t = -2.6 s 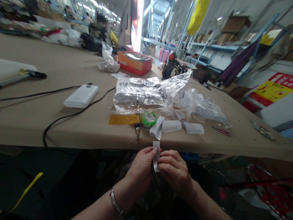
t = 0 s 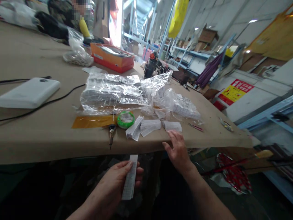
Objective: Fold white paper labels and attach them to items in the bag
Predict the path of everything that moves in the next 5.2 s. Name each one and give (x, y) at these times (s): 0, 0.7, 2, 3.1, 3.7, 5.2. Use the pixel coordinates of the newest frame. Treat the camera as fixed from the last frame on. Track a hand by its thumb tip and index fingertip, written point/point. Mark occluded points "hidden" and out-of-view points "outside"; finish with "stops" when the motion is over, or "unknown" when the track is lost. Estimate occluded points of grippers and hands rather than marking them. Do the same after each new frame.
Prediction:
white paper label set: (130, 177) (132, 178) (126, 183) (127, 196) (119, 194) (108, 161)
left hand: (137, 164)/(138, 165) (138, 165)/(139, 167) (131, 170)/(132, 169) (134, 176)/(138, 183) (128, 178)/(130, 185) (107, 157)/(111, 158)
right hand: (163, 145)/(164, 134) (170, 139)/(168, 134) (132, 191)/(127, 193) (132, 188)/(125, 175) (127, 180)/(123, 167) (112, 155)/(114, 157)

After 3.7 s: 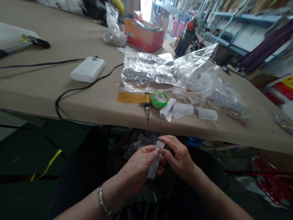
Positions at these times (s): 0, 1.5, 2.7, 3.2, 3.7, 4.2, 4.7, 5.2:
white paper label set: (156, 159) (146, 132) hidden hidden hidden hidden hidden hidden
white paper label set: hidden hidden hidden (169, 111) (169, 116) (163, 141) (164, 146) (165, 147)
left hand: (163, 149)/(164, 155) (145, 128)/(148, 130) (142, 135)/(145, 133) (141, 139)/(144, 140) (160, 140)/(161, 144) (168, 134)/(169, 135) (167, 137)/(170, 137) (168, 141)/(169, 141)
right hand: (162, 151)/(158, 139) (149, 127)/(149, 130) (164, 114)/(161, 116) (172, 108)/(172, 111) (173, 125)/(167, 125) (177, 131)/(176, 118) (175, 145)/(171, 145) (168, 158)/(163, 158)

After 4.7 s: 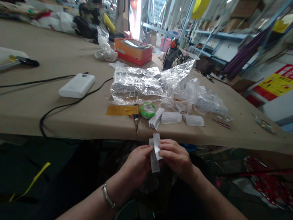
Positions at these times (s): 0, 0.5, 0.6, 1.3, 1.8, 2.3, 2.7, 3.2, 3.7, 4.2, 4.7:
white paper label set: (154, 156) (154, 158) (152, 159) (153, 162) (150, 161) (148, 163) (154, 174) (154, 179) (147, 172) (143, 172) (136, 167)
left hand: (156, 147)/(159, 147) (157, 151)/(158, 151) (158, 150)/(158, 151) (158, 152)/(160, 154) (155, 152)/(156, 152) (154, 154)/(157, 154) (161, 161)/(164, 171) (162, 167)/(165, 180) (156, 161)/(157, 168) (150, 160)/(153, 166) (143, 155)/(146, 166)
right hand: (164, 155)/(159, 155) (157, 169)/(152, 170) (162, 165)/(158, 157) (194, 140)/(191, 138) (154, 168)/(150, 170) (156, 173)/(150, 169) (164, 173)/(150, 156) (163, 174)/(156, 165) (155, 162)/(152, 150) (151, 159)/(149, 148) (143, 150)/(144, 153)

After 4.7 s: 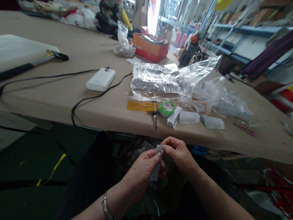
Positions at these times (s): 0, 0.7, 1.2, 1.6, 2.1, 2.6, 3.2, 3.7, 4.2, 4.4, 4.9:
white paper label set: (156, 163) (155, 140) (155, 138) (155, 136) hidden hidden hidden hidden hidden hidden hidden
white paper label set: hidden hidden hidden hidden (175, 121) (172, 149) (167, 157) (172, 158) (171, 158) (169, 161) (168, 162)
left hand: (163, 151)/(165, 163) (154, 135)/(156, 138) (154, 134)/(156, 136) (154, 135)/(156, 137) (152, 143)/(153, 140) (177, 139)/(176, 143) (173, 147)/(173, 146) (176, 148)/(178, 146) (177, 149)/(177, 148) (175, 149)/(176, 148) (172, 150)/(172, 150)
right hand: (162, 146)/(163, 149) (158, 134)/(158, 137) (158, 132)/(158, 135) (158, 134)/(158, 136) (176, 132)/(174, 124) (179, 160)/(172, 158) (188, 134)/(186, 127) (177, 163)/(173, 163) (174, 165)/(170, 165) (179, 163)/(176, 156) (212, 138)/(209, 133)

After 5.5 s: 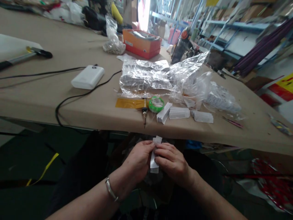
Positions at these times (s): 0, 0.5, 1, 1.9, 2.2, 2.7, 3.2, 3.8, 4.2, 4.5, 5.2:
white paper label set: (155, 155) (154, 156) (156, 158) (158, 166) (159, 168) (154, 162) (150, 161) (143, 155) (142, 137) (144, 135) (144, 133)
left hand: (161, 146)/(162, 145) (158, 145)/(157, 144) (162, 146)/(164, 146) (168, 158)/(168, 167) (169, 160)/(168, 168) (163, 153)/(163, 158) (159, 153)/(160, 158) (151, 145)/(152, 153) (146, 137)/(148, 139) (143, 132)/(145, 135) (143, 129)/(146, 132)
right hand: (159, 163)/(155, 163) (159, 164)/(155, 165) (164, 163)/(162, 155) (164, 161)/(155, 149) (166, 162)/(159, 157) (159, 152)/(155, 141) (155, 151)/(151, 138) (148, 139)/(150, 142) (146, 133)/(146, 136) (147, 131)/(146, 133) (147, 128)/(147, 131)

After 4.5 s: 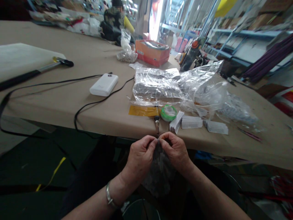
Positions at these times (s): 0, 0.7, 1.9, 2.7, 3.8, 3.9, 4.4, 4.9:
white paper label set: hidden hidden (177, 151) (174, 164) (174, 166) (173, 166) (176, 167) (170, 164)
white paper label: hidden hidden hidden hidden hidden (214, 131) (199, 153) (170, 164)
left hand: (157, 142)/(159, 144) (157, 139)/(159, 142) (178, 144)/(179, 148) (179, 153)/(180, 153) (179, 155)/(179, 154) (179, 155)/(179, 155) (181, 155)/(183, 157) (177, 155)/(176, 154)
right hand: (161, 140)/(160, 143) (161, 137)/(160, 141) (183, 162)/(178, 160) (196, 143)/(191, 142) (208, 141)/(215, 130) (211, 143)/(213, 134) (205, 162)/(201, 161) (175, 174)/(170, 175)

